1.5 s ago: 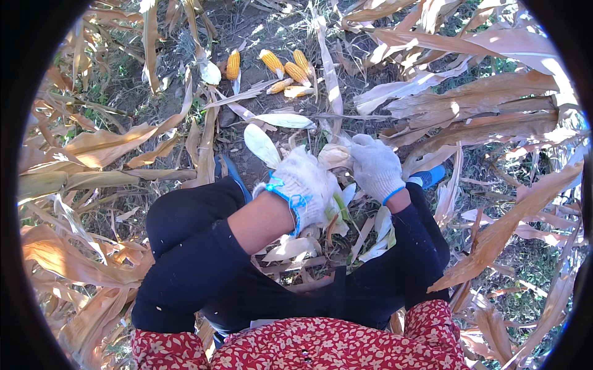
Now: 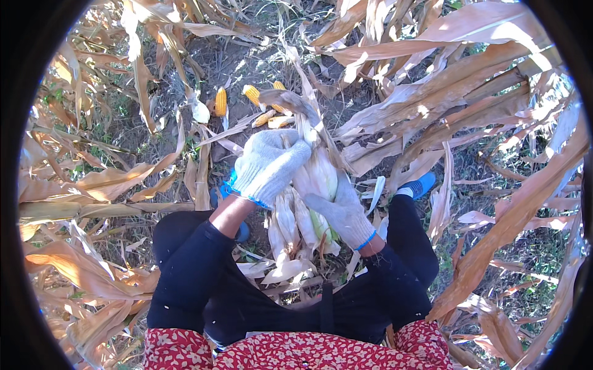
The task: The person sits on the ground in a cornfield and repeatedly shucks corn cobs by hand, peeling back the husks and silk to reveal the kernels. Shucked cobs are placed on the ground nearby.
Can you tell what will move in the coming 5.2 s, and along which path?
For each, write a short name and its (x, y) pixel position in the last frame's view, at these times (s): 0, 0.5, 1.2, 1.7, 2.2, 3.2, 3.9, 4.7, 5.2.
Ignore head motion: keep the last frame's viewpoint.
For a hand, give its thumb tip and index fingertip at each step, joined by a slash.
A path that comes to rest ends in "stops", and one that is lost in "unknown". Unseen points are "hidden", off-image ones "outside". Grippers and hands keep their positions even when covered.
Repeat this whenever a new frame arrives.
corn ear with pale dry husk: (316, 165) (318, 169) (331, 173) (310, 181) (310, 188) (310, 173) (322, 175) (319, 183) (319, 159)
left hand: (305, 147)/(306, 149) (312, 154)/(319, 153) (307, 185)/(304, 181) (297, 171)/(300, 171) (291, 163)/(295, 167) (298, 169)/(306, 160) (313, 211)/(304, 210) (293, 163)/(302, 173) (291, 151)/(300, 152)
right hand: (307, 198)/(323, 169) (331, 165)/(316, 160) (346, 167)/(332, 166) (317, 184)/(312, 170) (327, 174)/(313, 166) (323, 165)/(305, 164) (306, 180)/(328, 161) (300, 203)/(314, 154) (315, 164)/(313, 154)

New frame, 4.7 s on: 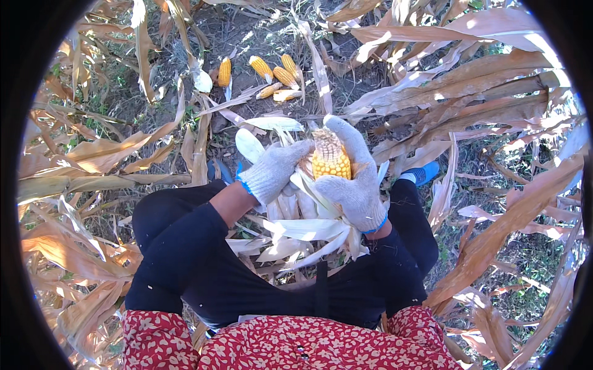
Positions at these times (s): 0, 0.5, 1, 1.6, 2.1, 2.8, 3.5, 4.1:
corn ear with pale dry husk: (330, 159) (328, 134) (358, 151) (338, 149) (331, 166) (320, 181) (293, 76) (293, 76)
bunch of pale corn husks: hidden hidden (312, 170) (304, 199) (304, 241) (234, 235) hidden hidden
left hand: (302, 136)/(310, 148) (301, 123)/(310, 125) (322, 166)/(331, 165) (323, 178)/(314, 140) (333, 208)/(327, 187) (252, 266)/(254, 249) (281, 236)/(275, 233) (307, 244)/(303, 239)
right hand: (311, 179)/(326, 129) (327, 139)/(323, 129) (391, 137)/(362, 134) (361, 136)/(348, 132) (366, 145)/(335, 146) (342, 160)/(327, 162) (348, 159)/(350, 155) (340, 152)/(349, 151)

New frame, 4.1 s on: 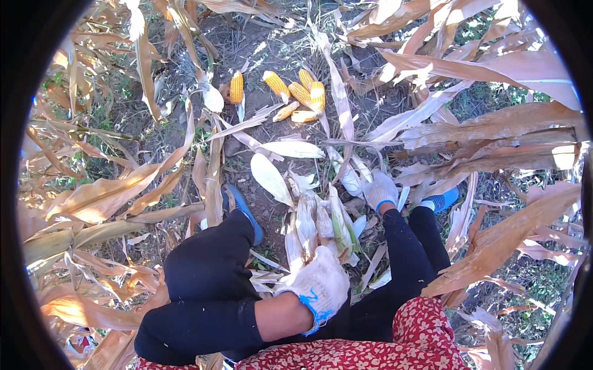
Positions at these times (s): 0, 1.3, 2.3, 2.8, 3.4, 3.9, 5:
corn ear with pale dry husk: (347, 174) (343, 172) (343, 179) (356, 198) (347, 209) (359, 209) (353, 206)
left hand: (332, 288)/(328, 281) (332, 235)/(323, 224) (315, 246)/(318, 222) (327, 240)/(327, 217) (356, 199)/(341, 189) (368, 188)/(364, 180) (356, 188)/(351, 183)
right hand: (363, 180)/(371, 179) (344, 187)/(355, 180) (346, 193)/(358, 186) (362, 199)/(356, 201) (327, 241)/(333, 201) (338, 245)/(339, 207) (329, 235)/(333, 203)

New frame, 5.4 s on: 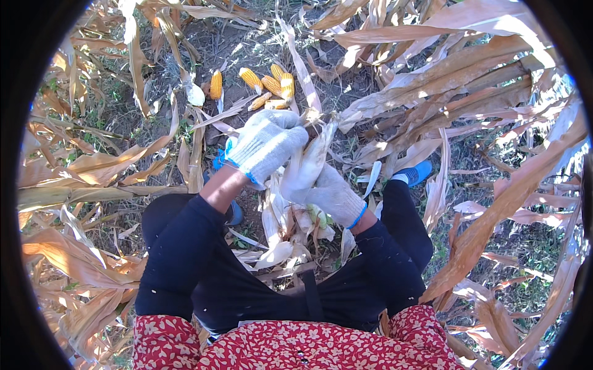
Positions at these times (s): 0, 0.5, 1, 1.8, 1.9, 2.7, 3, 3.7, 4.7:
corn ear with pale dry husk: (307, 165) (307, 163) (315, 158) (347, 153) (348, 153) (302, 172) (298, 153) (342, 148) (327, 161)
bunch of pale corn husks: hidden hidden hidden hidden hidden hidden hidden (311, 181) (296, 240)
left hand: (302, 141)/(297, 142) (310, 133)/(302, 132) (298, 134)/(300, 143) (310, 249)/(328, 242) (303, 250)/(323, 244) (277, 136)/(290, 140) (261, 123)/(271, 129) (333, 185)/(336, 198) (325, 199)/(315, 182)
right hand: (292, 193)/(291, 165) (288, 194)/(286, 169) (300, 179)/(304, 154) (360, 133)/(343, 143) (357, 134)/(344, 143) (282, 192)/(286, 172) (290, 165)/(309, 143) (373, 127)/(338, 131) (351, 137)/(334, 140)

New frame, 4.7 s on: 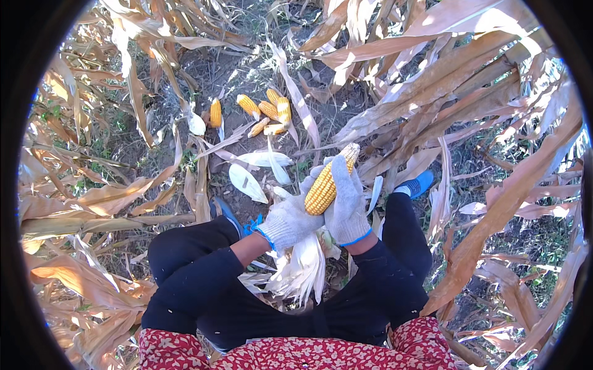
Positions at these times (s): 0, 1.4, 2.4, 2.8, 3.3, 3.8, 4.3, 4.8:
corn ear with pale dry husk: (328, 182) (300, 191) (290, 94) stops
corn ear with green husk: (314, 221) (314, 221) (314, 221) (314, 221) (314, 221) (309, 229) (288, 222) (308, 156)
bunch of pale corn husks: (301, 262) (273, 255) hidden hidden hidden hidden hidden hidden
left hand: (326, 221)/(316, 205) (290, 267)/(285, 252) (243, 221)/(242, 207) (262, 203)/(264, 191) (263, 214)/(263, 200) (266, 218)/(268, 205) (292, 192)/(281, 190) (308, 151)/(307, 151)
right hand: (343, 161)/(328, 164) (303, 183)/(293, 180) (323, 220)/(326, 215) (279, 279)/(275, 274) (300, 271)/(301, 272) (313, 224)/(326, 215) (298, 221)/(298, 199) (304, 176)/(322, 158)

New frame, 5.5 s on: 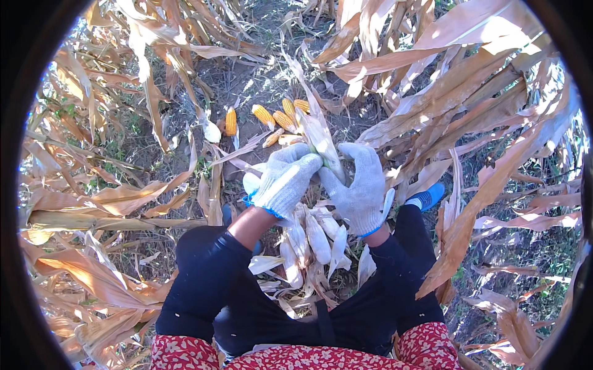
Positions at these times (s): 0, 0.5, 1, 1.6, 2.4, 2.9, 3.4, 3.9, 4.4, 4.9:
corn ear with green husk: (324, 150) (322, 181) (352, 185) (377, 183) (379, 202) (385, 197) (372, 191) (335, 169) (305, 220) (297, 186)
left hand: (316, 157)/(323, 155) (328, 167)/(326, 165) (346, 195)/(345, 186) (322, 217)/(326, 202) (356, 222)/(338, 198) (362, 203)/(347, 204) (340, 177)/(355, 183) (328, 161)/(330, 170) (305, 204)/(303, 222) (309, 189)/(302, 187)
right hand: (327, 170)/(342, 149) (340, 161)/(339, 154) (362, 154)/(355, 159) (401, 157)/(391, 152) (395, 157)/(393, 160) (385, 156)/(367, 151) (395, 148)/(375, 140) (331, 181)/(344, 151) (338, 214)/(334, 204) (313, 217)/(308, 210)

